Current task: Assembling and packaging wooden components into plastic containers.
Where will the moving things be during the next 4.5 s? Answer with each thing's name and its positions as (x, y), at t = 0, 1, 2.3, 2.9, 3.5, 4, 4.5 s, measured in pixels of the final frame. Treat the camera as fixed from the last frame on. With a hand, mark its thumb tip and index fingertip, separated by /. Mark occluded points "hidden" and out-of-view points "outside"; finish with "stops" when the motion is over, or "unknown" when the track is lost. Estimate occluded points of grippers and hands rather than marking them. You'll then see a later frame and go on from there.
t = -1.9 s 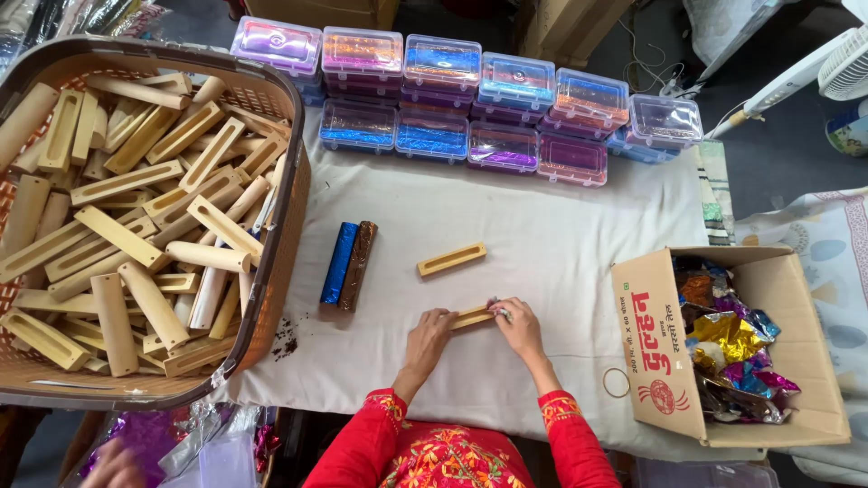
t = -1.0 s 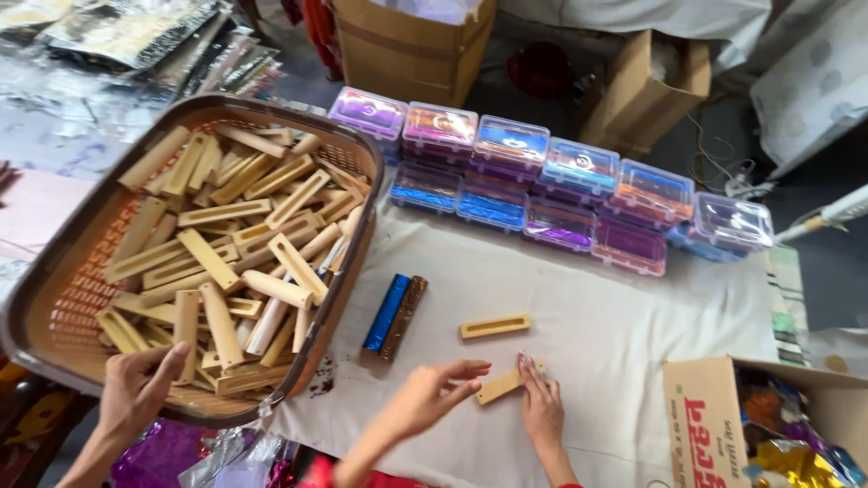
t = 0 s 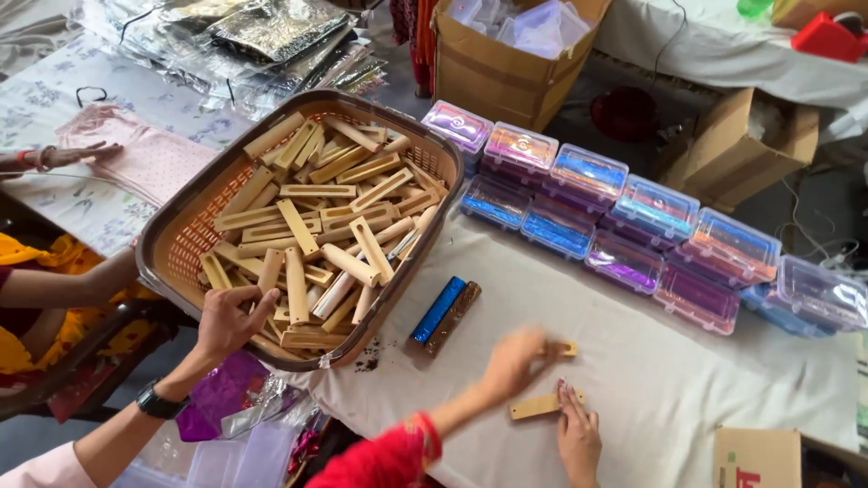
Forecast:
slotted wooden block: (545, 404) (542, 392) (556, 397) (572, 393) (567, 395) (558, 399) (554, 399)
small patterned cloth rag: (563, 388) (542, 382) (580, 387) (543, 382) (529, 384) (572, 386) (582, 383)
left hand: (489, 375)/(486, 356) (515, 383)/(520, 391) (525, 387)/(532, 387) (524, 394)/(537, 379) (523, 395)/(522, 344) (532, 398)/(531, 404) (525, 394)/(527, 400)
right hand: (564, 416)/(562, 391) (543, 410)/(538, 385) (571, 415)/(574, 381) (553, 404)/(555, 383) (535, 394)/(536, 387) (568, 409)/(572, 388) (580, 416)/(575, 385)

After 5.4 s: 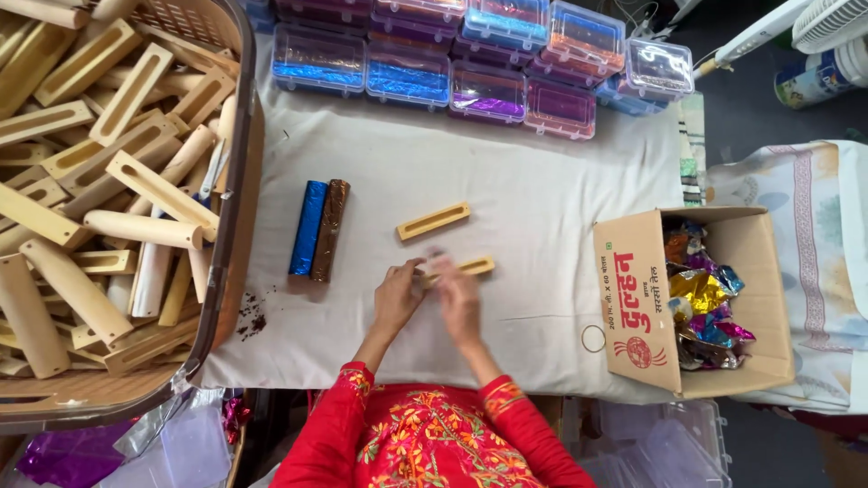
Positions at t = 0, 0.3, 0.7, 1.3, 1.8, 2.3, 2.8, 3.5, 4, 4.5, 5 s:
small patterned cloth rag: (434, 258) (471, 253) (421, 265) (432, 265) (493, 242) (445, 247) (424, 257) (427, 256) (456, 248) (451, 248) (459, 241)
right hand: (452, 283)/(447, 259) (476, 278)/(467, 259) (444, 294)/(432, 271) (445, 291)/(438, 272) (496, 261)/(490, 246) (465, 277)/(444, 252) (441, 293)/(424, 268) (452, 281)/(432, 257) (470, 267)/(461, 251) (459, 276)/(452, 254) (456, 272)/(456, 256)

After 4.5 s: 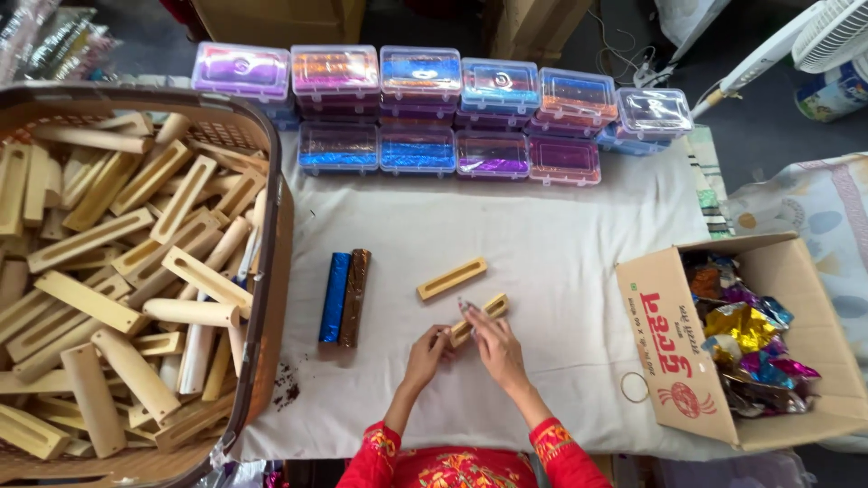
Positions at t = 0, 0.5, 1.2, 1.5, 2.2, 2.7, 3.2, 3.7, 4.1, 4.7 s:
slotted wooden block: (452, 278) (452, 278) (452, 278) (452, 278) (452, 278) (451, 271) (461, 320) (467, 318) stops
small patterned cloth rag: (465, 308) (471, 304) (457, 313) (490, 297) (619, 282) (616, 320) stops
left hand: (447, 333)/(451, 330) (456, 342)/(446, 319) (455, 339)/(449, 325) (455, 343)/(450, 322) (452, 335)/(443, 312) (426, 297)/(429, 277) (445, 310)/(454, 311) (444, 331)/(444, 300) (441, 324)/(440, 291) (443, 330)/(442, 292)
right hand: (480, 332)/(471, 311) (477, 329)/(475, 314) (468, 330)/(466, 320) (496, 308)/(497, 301) (604, 300)/(608, 289) (489, 306)/(501, 276) (480, 322)/(469, 299) (482, 325)/(472, 306) (498, 329)/(494, 301) (503, 326)/(500, 306)

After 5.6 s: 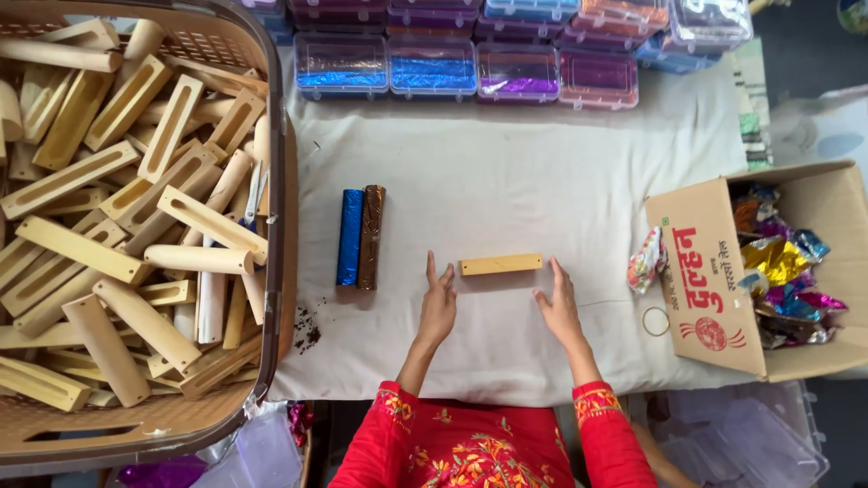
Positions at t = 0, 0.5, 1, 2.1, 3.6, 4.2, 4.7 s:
gold and silver foil sheet: (772, 259) (772, 259) (772, 259) (773, 257) (539, 305) (491, 319) (469, 316)
left hand: (453, 289)/(426, 253) (458, 263)/(431, 250) (451, 268)/(432, 253) (555, 324)/(551, 303) (541, 252)/(523, 229) (455, 243)/(463, 245) (459, 256)/(455, 255)
right hand: (532, 292)/(555, 257) (534, 287)/(542, 256) (537, 289)/(552, 257) (732, 286)/(733, 267) (581, 241)/(581, 194) (498, 265)/(495, 252) (479, 271)/(483, 256)

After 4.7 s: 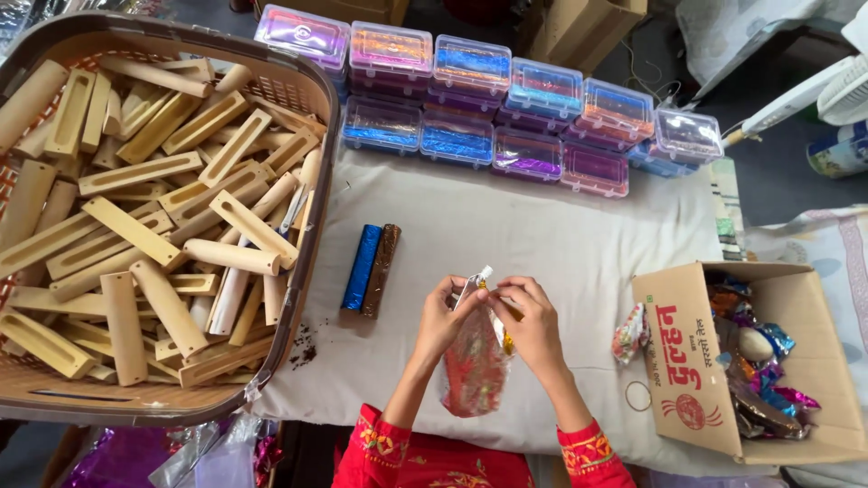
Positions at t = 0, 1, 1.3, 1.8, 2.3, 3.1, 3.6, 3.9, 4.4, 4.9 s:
gold and silver foil sheet: (477, 346) (480, 345) (503, 321) (501, 339) (528, 342) (566, 312) (543, 319) (532, 327) (506, 327) (480, 326)
left hand: (477, 288)/(473, 288) (482, 292)/(473, 282) (459, 284)/(455, 278) (464, 283)/(456, 258) (503, 280)/(482, 247) (509, 310)/(493, 268) (486, 292)/(466, 251) (471, 279)/(452, 247) (457, 272)/(444, 252) (445, 259)/(445, 244)
right hand: (493, 303)/(498, 291) (535, 267)/(528, 269) (568, 259)/(565, 257) (538, 291)/(549, 271) (503, 284)/(502, 262) (569, 234)/(572, 228) (579, 234)/(582, 233) (570, 243)/(573, 242) (545, 258)/(546, 258) (517, 266)/(518, 269)

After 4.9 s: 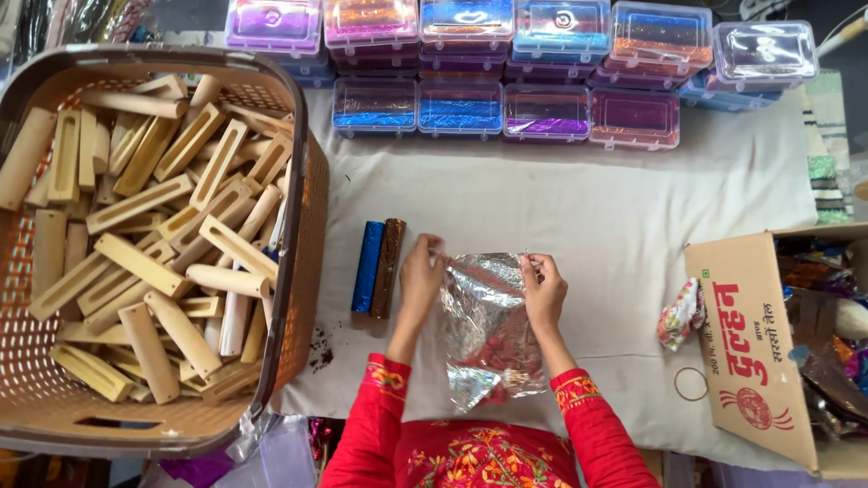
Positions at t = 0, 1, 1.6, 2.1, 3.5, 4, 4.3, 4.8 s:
slotted wooden block: hidden (538, 304) (546, 314) (545, 316) (508, 336) (509, 337) hidden hidden
slotted wooden block: hidden (538, 299) (546, 308) (546, 309) (508, 328) (509, 329) hidden hidden
gold and silver foil sheet: (490, 325) (487, 301) (483, 308) (512, 294) (505, 283) (513, 288) (527, 335) (528, 328)
left hand: (444, 258)/(442, 243) (468, 306)/(466, 284) (457, 319)/(463, 294) (496, 312)/(492, 283) (484, 345)/(484, 316) (496, 357)/(485, 323) (484, 343)/(489, 329) (480, 331)/(485, 322)
right hand: (524, 259)/(527, 260) (548, 300)/(541, 267) (551, 324)/(553, 294) (553, 330)/(564, 308) (519, 350)/(515, 319) (527, 346)/(524, 319) (535, 343)/(535, 318) (553, 328)/(551, 314)

